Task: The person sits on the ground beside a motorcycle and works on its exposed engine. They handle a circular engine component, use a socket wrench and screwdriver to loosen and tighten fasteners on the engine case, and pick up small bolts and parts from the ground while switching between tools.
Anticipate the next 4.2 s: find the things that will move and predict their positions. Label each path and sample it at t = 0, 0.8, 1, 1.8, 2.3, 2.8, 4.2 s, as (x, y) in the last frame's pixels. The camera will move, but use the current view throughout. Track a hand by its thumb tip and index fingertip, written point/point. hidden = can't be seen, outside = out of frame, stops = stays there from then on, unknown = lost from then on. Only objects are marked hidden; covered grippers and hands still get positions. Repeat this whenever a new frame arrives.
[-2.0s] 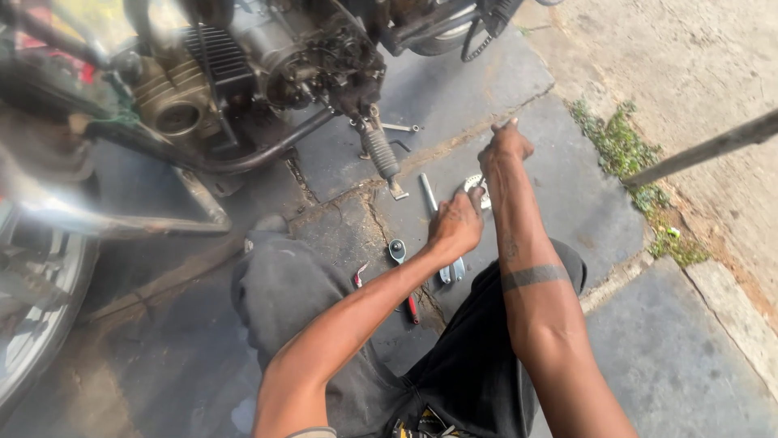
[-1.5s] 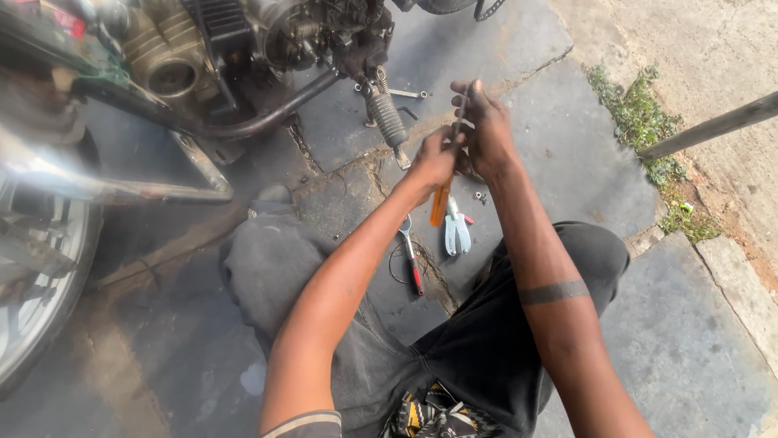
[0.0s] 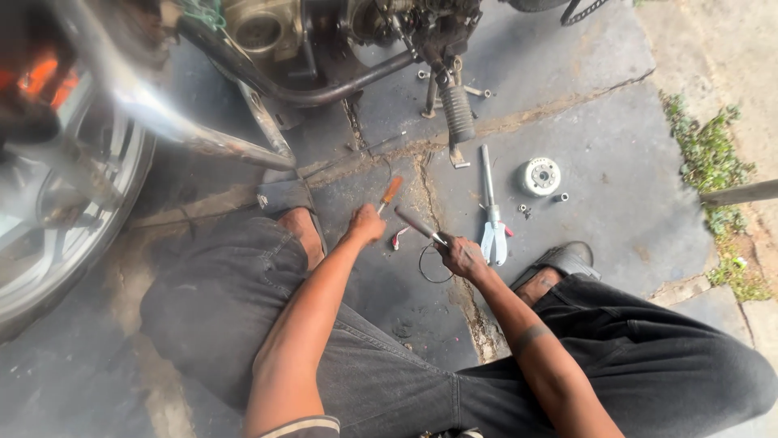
orange-handled screwdriver: (381, 208) (411, 210) (409, 202) (405, 217) (406, 200) (416, 184) (431, 73)
red-handled ratchet wrench: (429, 234) (449, 220) (443, 217) (449, 264) stops
left hand: (381, 225)/(376, 220) (406, 210)/(403, 212) (404, 217)/(402, 219) (434, 227)/(424, 223) (350, 121)/(374, 144) (342, 107)/(377, 134) (413, 19)/(394, 3)
right hand: (434, 244)/(435, 240) (455, 224)/(465, 198) (452, 221)/(461, 197) (431, 230)/(443, 222) (458, 233)/(457, 207) (434, 233)/(438, 196) (439, 104)/(451, 80)

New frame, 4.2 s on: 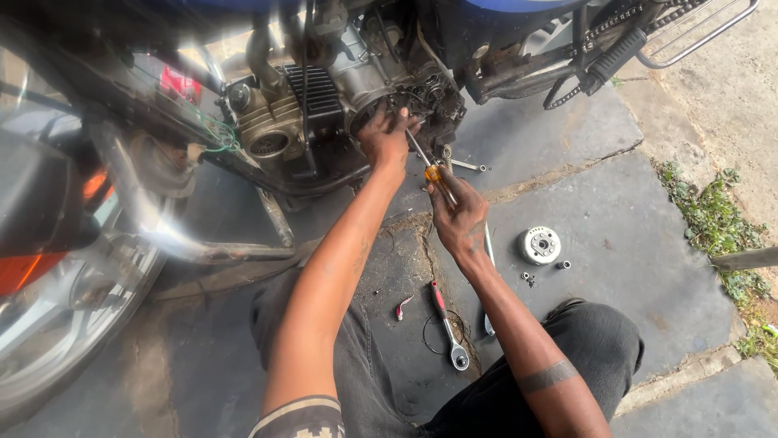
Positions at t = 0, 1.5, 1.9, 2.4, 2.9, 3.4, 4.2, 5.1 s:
left hand: (405, 112)/(388, 98) (397, 113)/(382, 99) (396, 120)/(380, 104) (397, 119)/(384, 105) (419, 149)/(428, 147) (430, 155)/(432, 159) (429, 155)/(431, 161) (417, 161)/(436, 152)
right hand: (430, 187)/(440, 165) (427, 176)/(423, 164) (424, 184)/(438, 164) (420, 188)/(435, 179) (425, 179)/(437, 170) stops

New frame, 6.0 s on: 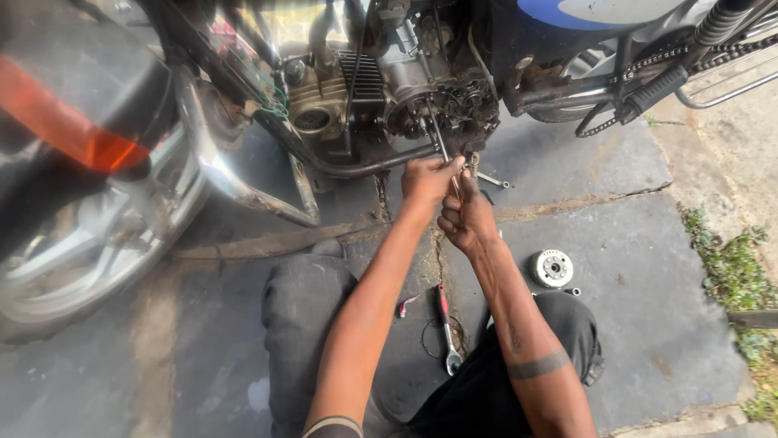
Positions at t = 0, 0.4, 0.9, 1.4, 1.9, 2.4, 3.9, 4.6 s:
left hand: (455, 163)/(458, 168) (447, 164)/(457, 168) (456, 167)/(446, 176) (460, 169)/(462, 166) (450, 166)/(463, 164) (459, 165)/(451, 172) (453, 166)/(445, 170) (450, 165)/(444, 178)
right hand: (451, 185)/(455, 183) (448, 191)/(466, 183) (447, 186)/(461, 184) (470, 181)/(459, 188) (447, 192)/(469, 171) (454, 178)/(453, 189) (442, 191)/(459, 187) (460, 178)/(445, 189)

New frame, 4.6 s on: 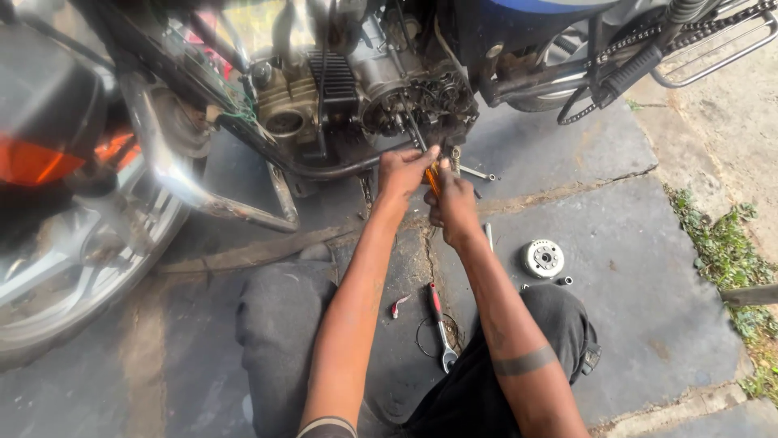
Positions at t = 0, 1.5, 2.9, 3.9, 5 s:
left hand: (436, 151)/(431, 165) (438, 157)/(443, 161) (426, 153)/(434, 165) (425, 155)/(445, 168) (445, 149)/(457, 170)
right hand: (446, 163)/(433, 176) (446, 163)/(431, 179) (429, 165)/(424, 181) (441, 168)/(430, 184) (454, 168)/(450, 167)

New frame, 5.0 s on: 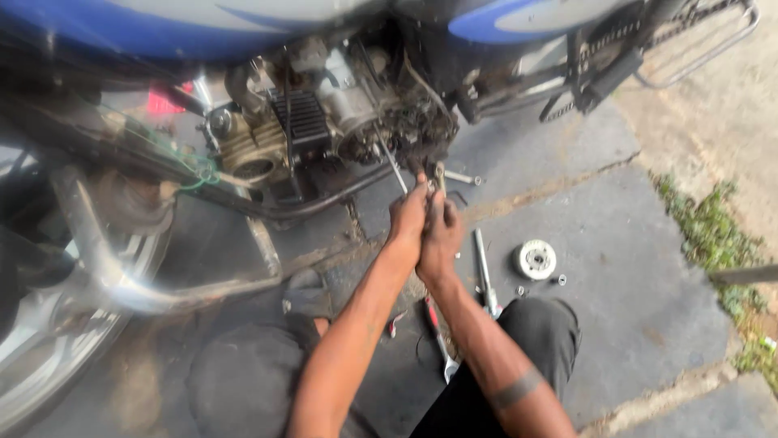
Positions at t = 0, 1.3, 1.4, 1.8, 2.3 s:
left hand: (420, 175)/(434, 195) (415, 180)/(423, 202) (413, 182)/(429, 201) (389, 192)/(405, 221) (420, 181)/(423, 210)
right hand: (431, 197)/(427, 194) (427, 199)/(416, 197) (410, 207)/(418, 192) (388, 229)/(417, 195) (424, 204)/(427, 190)

